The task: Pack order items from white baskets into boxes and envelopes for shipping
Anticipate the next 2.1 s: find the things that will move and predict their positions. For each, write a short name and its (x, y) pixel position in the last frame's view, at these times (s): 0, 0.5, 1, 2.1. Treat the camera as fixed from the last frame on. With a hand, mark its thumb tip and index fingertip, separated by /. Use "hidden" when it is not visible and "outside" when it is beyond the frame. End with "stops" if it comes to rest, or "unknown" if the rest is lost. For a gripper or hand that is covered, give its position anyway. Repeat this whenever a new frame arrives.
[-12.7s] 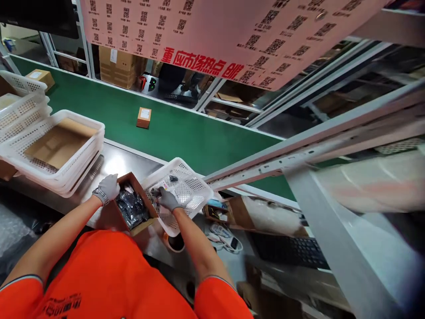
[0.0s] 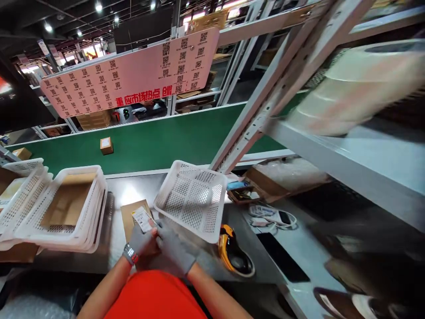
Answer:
white shipping label: (143, 220) (136, 229) (149, 243) outside
left hand: (156, 224)/(154, 224) (149, 247)/(148, 245) (162, 256)/(161, 251) (218, 291)/(212, 298)
right hand: (154, 229)/(147, 223) (149, 248)/(147, 255) (164, 265)/(160, 267) unknown

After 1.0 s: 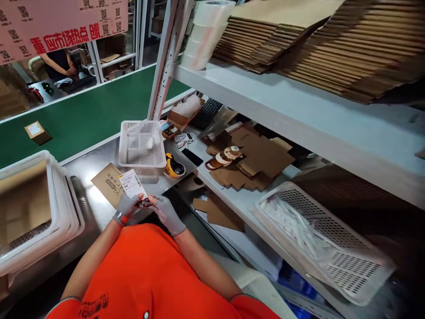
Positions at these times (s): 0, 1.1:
white shipping label: (133, 185) (212, 196)
left hand: (143, 193)/(141, 193) (179, 188)/(177, 195)

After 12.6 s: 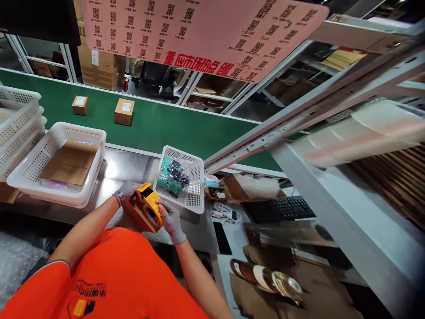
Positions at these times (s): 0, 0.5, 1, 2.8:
yellow tape dispenser: (150, 203) (153, 205) (160, 208) (190, 226)
left hand: (143, 183)/(140, 192) (129, 187)/(125, 192) (137, 189)/(132, 197) unknown
right hand: (155, 206)/(155, 203) (154, 217)/(153, 206) (163, 224)/(159, 211) (177, 193)/(175, 182)

